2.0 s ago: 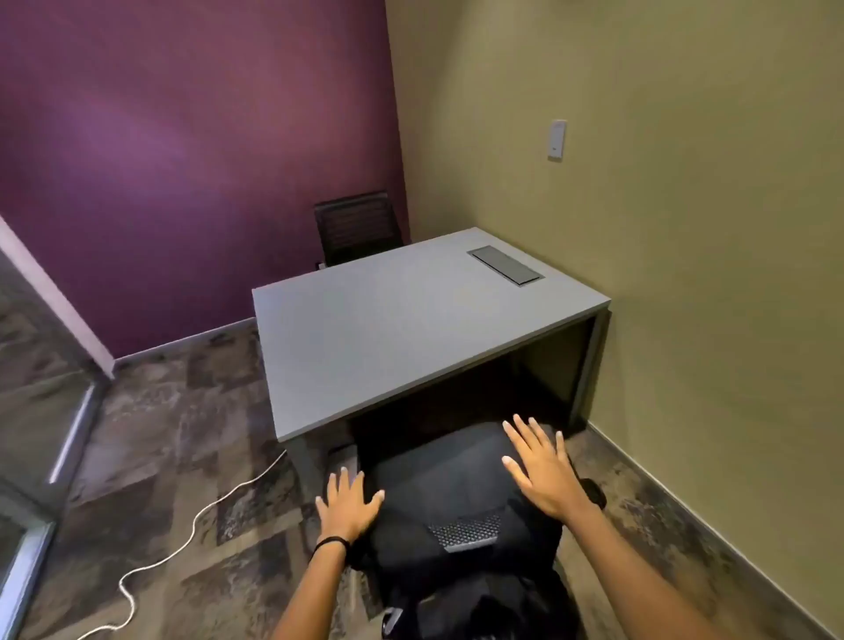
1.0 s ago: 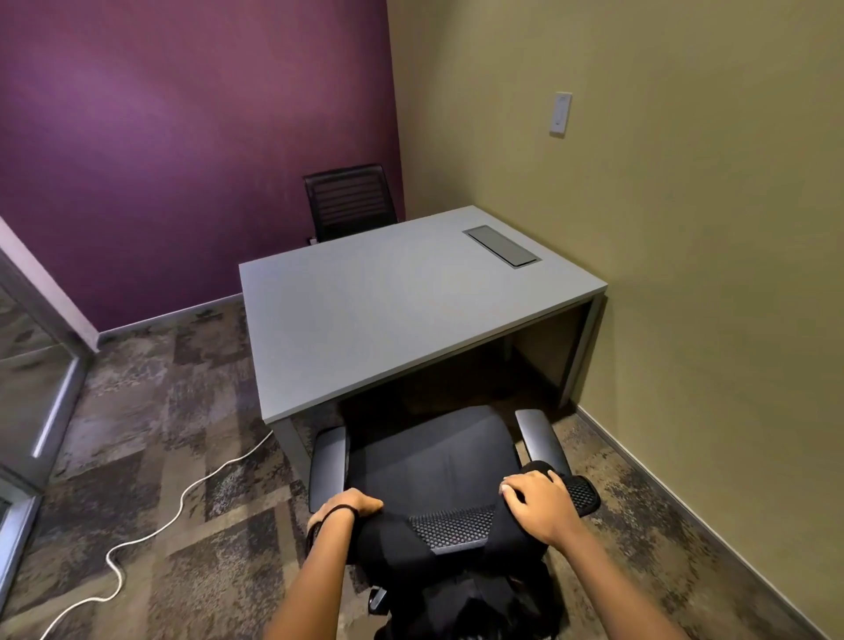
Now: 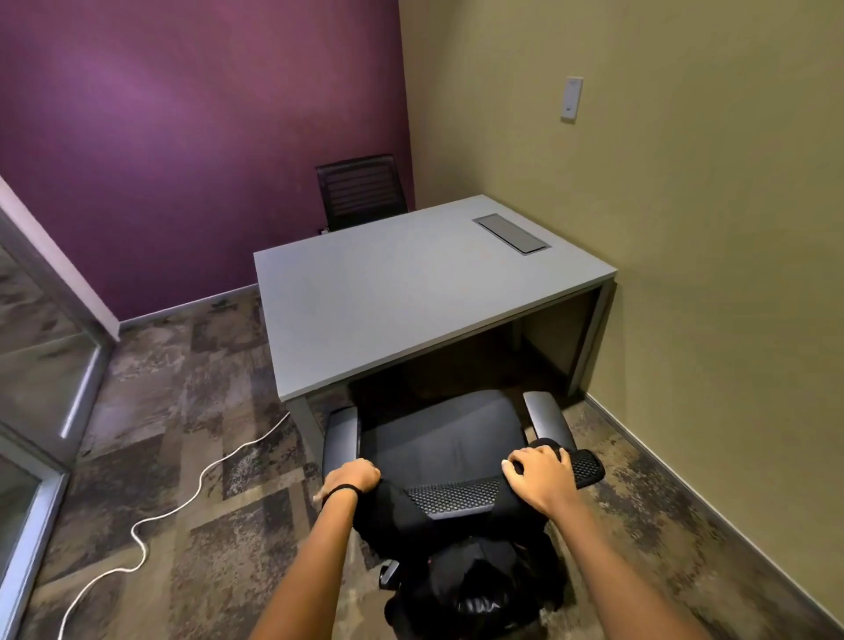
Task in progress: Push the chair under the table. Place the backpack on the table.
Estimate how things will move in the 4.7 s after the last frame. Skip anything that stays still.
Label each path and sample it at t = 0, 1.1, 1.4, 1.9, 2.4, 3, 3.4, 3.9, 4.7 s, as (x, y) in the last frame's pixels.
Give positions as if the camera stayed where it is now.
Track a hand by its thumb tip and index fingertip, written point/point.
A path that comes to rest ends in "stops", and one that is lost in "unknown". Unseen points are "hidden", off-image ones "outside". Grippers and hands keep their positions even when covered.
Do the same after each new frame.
black backpack: (475, 581) (469, 593) (474, 595) (494, 611) (517, 618) (529, 603) (589, 593) (694, 541) (768, 398)
left hand: (371, 470)/(364, 473) (340, 486)/(319, 473) (335, 497)/(312, 483) (397, 539)/(388, 528) (495, 584)/(468, 535) (507, 522)/(502, 516) (578, 512)/(569, 511) (658, 469)/(648, 470) (716, 321)/(708, 323)
right hand: (504, 460)/(508, 462) (496, 469)/(506, 460) (499, 465)/(507, 458) (500, 464)/(508, 454) (507, 466)/(512, 452) (570, 582)/(584, 510) (644, 544)/(635, 534) (738, 503)/(729, 508) (791, 343)/(783, 344)

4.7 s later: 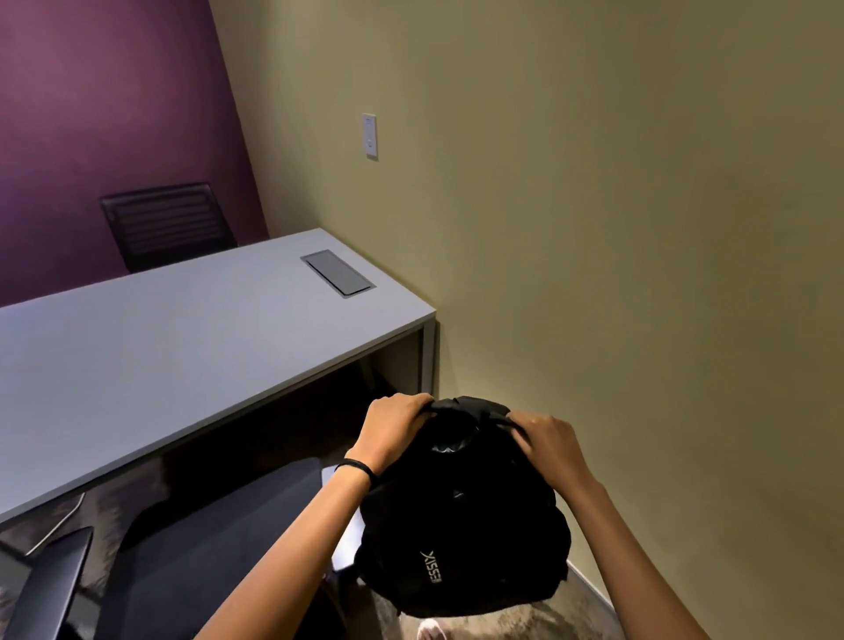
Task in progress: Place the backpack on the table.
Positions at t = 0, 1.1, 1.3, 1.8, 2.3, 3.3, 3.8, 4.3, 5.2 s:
black backpack: (462, 515) (430, 285) (418, 265) (391, 240) (369, 234) (368, 258) (370, 259) (380, 243) (372, 249)
left hand: (432, 406)/(433, 405) (393, 188)/(392, 184) (386, 173)/(385, 171) (357, 147)/(357, 144) (344, 155)/(345, 150) (320, 217)/(313, 206) (323, 209)/(330, 206) (361, 181)/(364, 183) (381, 219)/(357, 201)
right hand: (507, 424)/(505, 423) (449, 199)/(458, 201) (438, 186)/(444, 185) (404, 153)/(409, 156) (383, 157)/(386, 162) (377, 201)/(370, 185) (388, 201)/(386, 193) (413, 200)/(413, 191) (398, 207)/(397, 189)

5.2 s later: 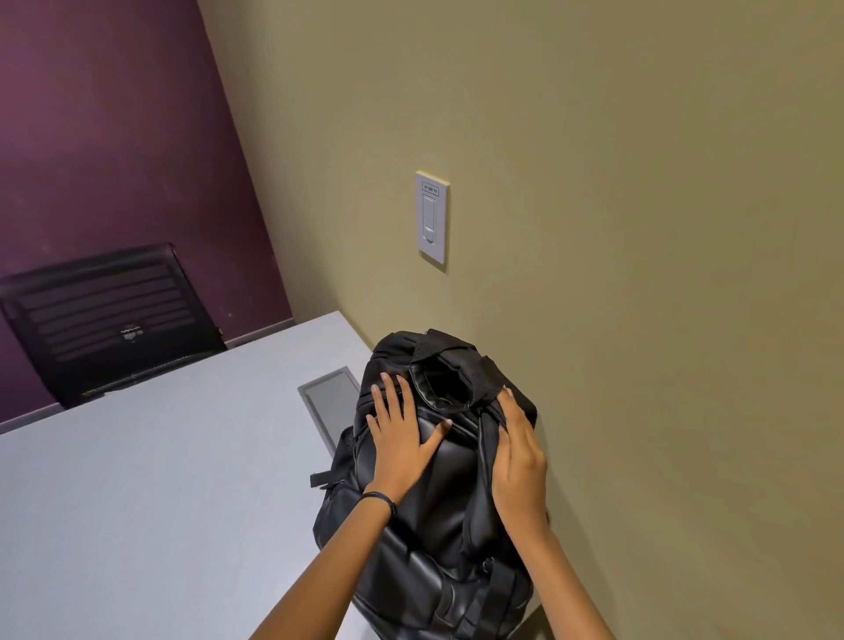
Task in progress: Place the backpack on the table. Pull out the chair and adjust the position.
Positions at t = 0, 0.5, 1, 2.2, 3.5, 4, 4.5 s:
black backpack: (429, 491) (430, 503) (449, 541) outside stops
left hand: (449, 419)/(397, 376) (457, 447)/(421, 401) (479, 543)/(482, 487) unknown

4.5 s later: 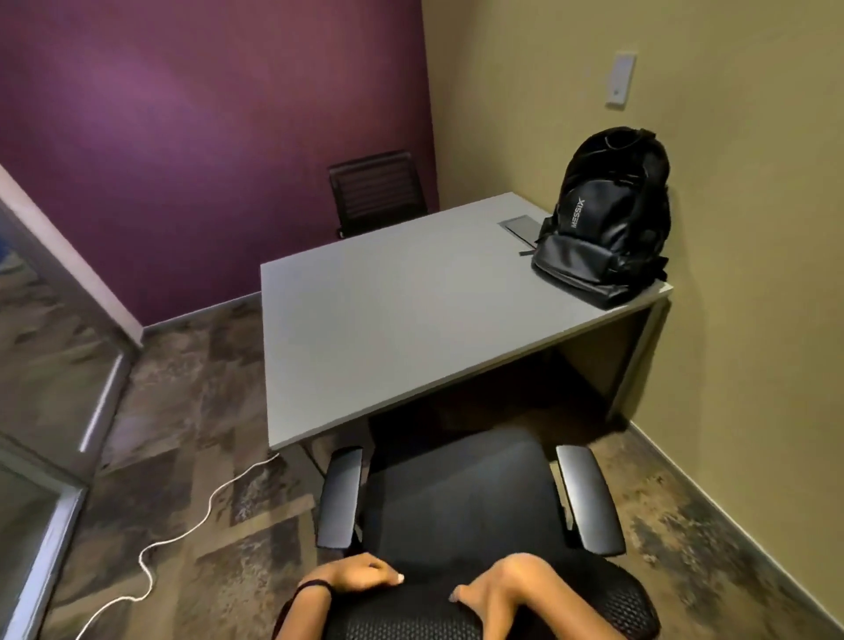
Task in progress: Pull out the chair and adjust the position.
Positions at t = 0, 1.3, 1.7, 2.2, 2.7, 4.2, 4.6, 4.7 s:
black mesh office chair with gray armrests: hidden outside outside outside (407, 587) (552, 458) (558, 452) (560, 454)

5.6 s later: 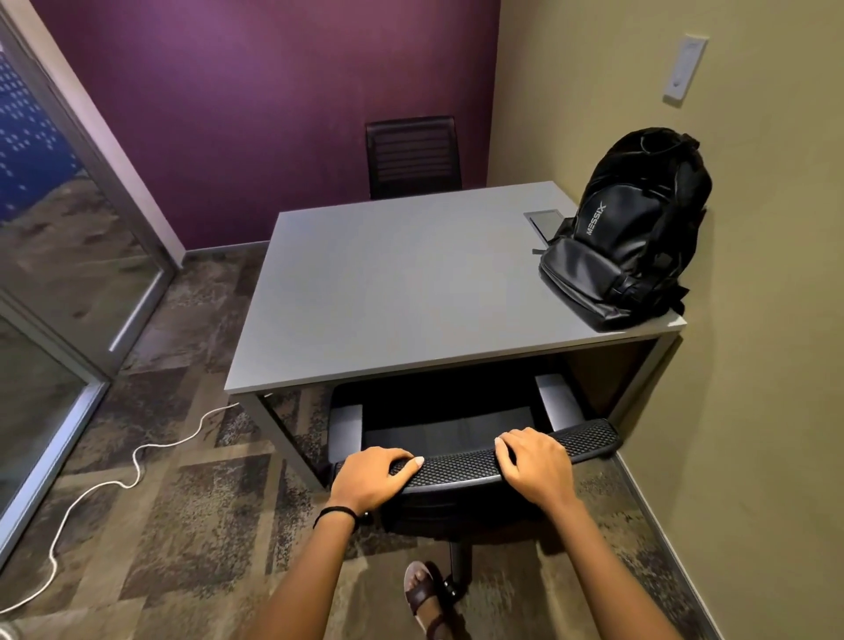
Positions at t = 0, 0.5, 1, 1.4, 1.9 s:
black mesh office chair with gray armrests: (462, 457) (467, 435) (471, 397) (483, 368) (479, 351)
left hand: (421, 457)/(415, 457) (432, 431)/(427, 430) (437, 387)/(432, 391) (451, 356)/(443, 361) (446, 337)/(443, 344)
right hand: (502, 438)/(505, 455) (508, 411)/(512, 426) (503, 371)/(505, 380) (514, 343)/(512, 352) (510, 323)/(511, 342)

